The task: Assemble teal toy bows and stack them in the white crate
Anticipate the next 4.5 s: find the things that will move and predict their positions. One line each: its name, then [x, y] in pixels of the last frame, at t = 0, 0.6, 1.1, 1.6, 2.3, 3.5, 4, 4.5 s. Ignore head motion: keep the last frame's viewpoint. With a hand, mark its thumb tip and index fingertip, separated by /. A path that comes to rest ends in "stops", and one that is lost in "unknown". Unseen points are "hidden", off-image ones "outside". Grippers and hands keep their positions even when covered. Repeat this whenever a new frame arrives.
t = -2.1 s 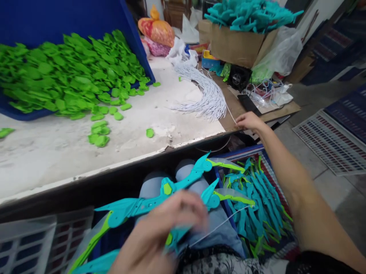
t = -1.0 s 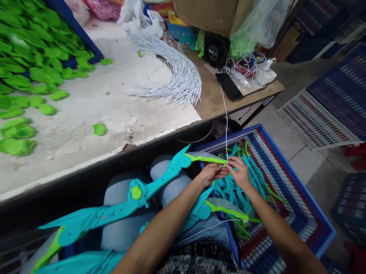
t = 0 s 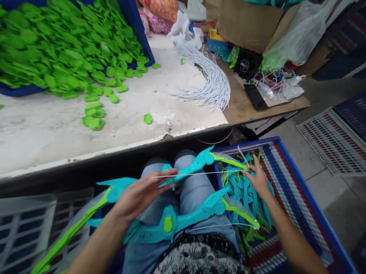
teal toy bow with green tips: [168, 174] [134, 193] [146, 193] [134, 200] [132, 207] [78, 243] outside outside
white bowstring: [203, 174] [152, 230] [118, 232] [112, 210] [118, 208] [119, 210] [111, 225] [111, 232]
left hand: [161, 176]/[164, 179] [128, 223]/[143, 206] outside/[26, 238] outside/[17, 202] [4, 205]/[26, 198] [6, 203]/[21, 198] [24, 214]/[20, 208] [15, 226]/[12, 219]
right hand: [242, 169]/[252, 155] [179, 184]/[174, 175] [160, 181]/[147, 175] [158, 184]/[147, 177] [155, 185]/[144, 178] [155, 186]/[144, 178] unknown

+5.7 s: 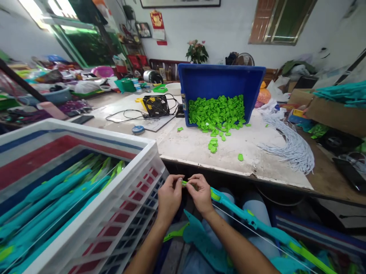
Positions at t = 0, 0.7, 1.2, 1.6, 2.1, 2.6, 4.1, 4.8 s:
teal toy bow with green tips: [249, 218] [253, 220] [255, 220] [253, 222] [255, 224] [253, 223] stops
teal toy bow with green tips: [220, 259] [220, 259] [220, 259] [220, 259] [220, 259] [220, 259] outside outside
white bowstring: [246, 227] [269, 231] [269, 228] [255, 233] [256, 237] [251, 256] [177, 239] [177, 239]
left hand: [185, 177]/[183, 177] [191, 178]/[187, 178] [194, 181]/[190, 180] [191, 177]/[190, 180] [193, 185]/[195, 185] [187, 200]/[191, 198] outside [154, 234]/[156, 237]
right hand: [188, 183]/[186, 186] [190, 181]/[185, 184] [191, 178]/[185, 176] [194, 179]/[187, 179] [194, 181]/[192, 186] [191, 195]/[189, 199] [174, 256]/[168, 235] [182, 267]/[177, 245]

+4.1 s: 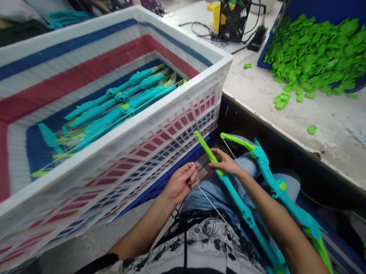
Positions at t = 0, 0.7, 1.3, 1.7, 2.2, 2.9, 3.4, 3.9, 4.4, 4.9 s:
teal toy bow with green tips: [247, 217] [254, 221] [254, 224] [248, 217] [252, 218] [266, 216] [269, 219] [271, 220] [264, 222] [273, 223]
white bowstring: [214, 207] [231, 207] [233, 205] [236, 207] [243, 209] [262, 217] [264, 221] [268, 223] [243, 217] [248, 216]
left hand: [199, 166]/[199, 167] [208, 141]/[207, 144] [211, 140]/[208, 137] [211, 139]/[209, 139] [215, 142]/[215, 142] [226, 127]/[219, 130] [232, 131]/[224, 134] [232, 137]/[231, 135] [226, 144]/[226, 149] [212, 151]/[213, 145]
right hand: [209, 165]/[207, 152] [214, 173]/[212, 161] [214, 174]/[211, 161] [216, 144]/[213, 141] [247, 118]/[245, 123] [228, 135]/[223, 135] [230, 135]/[223, 125] [232, 134]/[225, 135] [229, 143]/[225, 146] [245, 158]/[241, 156]

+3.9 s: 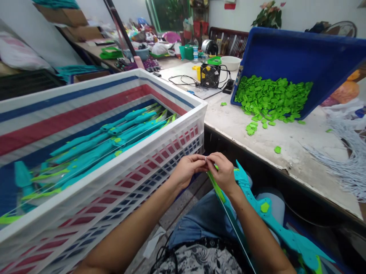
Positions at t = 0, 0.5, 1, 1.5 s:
teal toy bow with green tips: [240, 234] [240, 242] [251, 243] [254, 257]
white bowstring: [205, 178] [205, 178] [205, 178] [252, 231]
white bowstring: [237, 237] [221, 239] [226, 240] [230, 267]
left hand: [208, 162]/[209, 160] [206, 169]/[207, 173] [194, 176]/[195, 170] [245, 234]/[248, 233]
right hand: [209, 159]/[204, 161] [208, 167]/[205, 171] [224, 180]/[221, 179] [258, 211]/[257, 198]

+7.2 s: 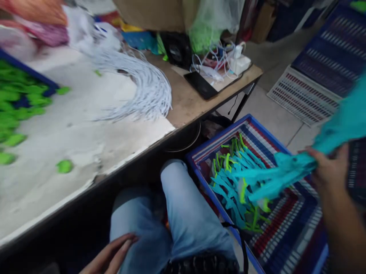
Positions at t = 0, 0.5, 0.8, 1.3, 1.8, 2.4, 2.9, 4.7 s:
teal toy bow with green tips: [297, 164] [140, 216] outside [130, 220] [126, 212] [118, 216] [124, 212] [125, 213]
teal toy bow with green tips: [306, 166] [171, 198] [163, 226] [169, 242] [169, 242] [169, 242] [169, 242] [165, 242]
green plastic cap: [65, 166] [65, 166] [65, 166] [65, 166] [74, 176] [118, 213] [125, 210] [122, 212]
right hand: [288, 149]/[315, 137] [169, 193]/[171, 183] [152, 226]/[156, 221] [75, 207]/[73, 200] [69, 179]/[65, 174] [125, 217]/[120, 215] [129, 213]/[127, 207] [125, 254]/[124, 244]

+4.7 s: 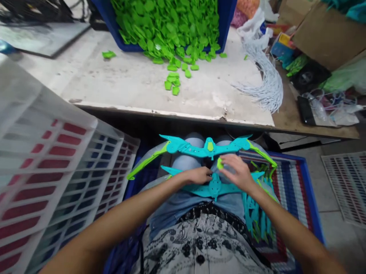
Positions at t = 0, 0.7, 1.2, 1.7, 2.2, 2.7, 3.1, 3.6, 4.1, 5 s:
green plastic cap: [220, 163] [216, 187] [216, 191] [216, 187] [216, 188] [216, 184] [215, 187] stops
green plastic cap: hidden hidden hidden hidden hidden hidden hidden [176, 84] [209, 103] [219, 111]
left hand: [213, 180]/[211, 182] [219, 186]/[213, 184] [218, 189]/[213, 185] [219, 187]/[214, 183] [208, 194]/[216, 181] [209, 194]/[219, 181] [206, 164]/[215, 152] [208, 151]/[212, 143] [214, 145]/[207, 142] [210, 143]/[211, 141]
right hand: [220, 170]/[218, 164] [217, 190]/[215, 181] [215, 196]/[215, 183] [213, 191]/[216, 172] [223, 172]/[218, 162] [216, 153]/[208, 142] [217, 135]/[209, 133] [177, 94]/[174, 92] [215, 101]/[212, 101] [219, 112]/[217, 110]

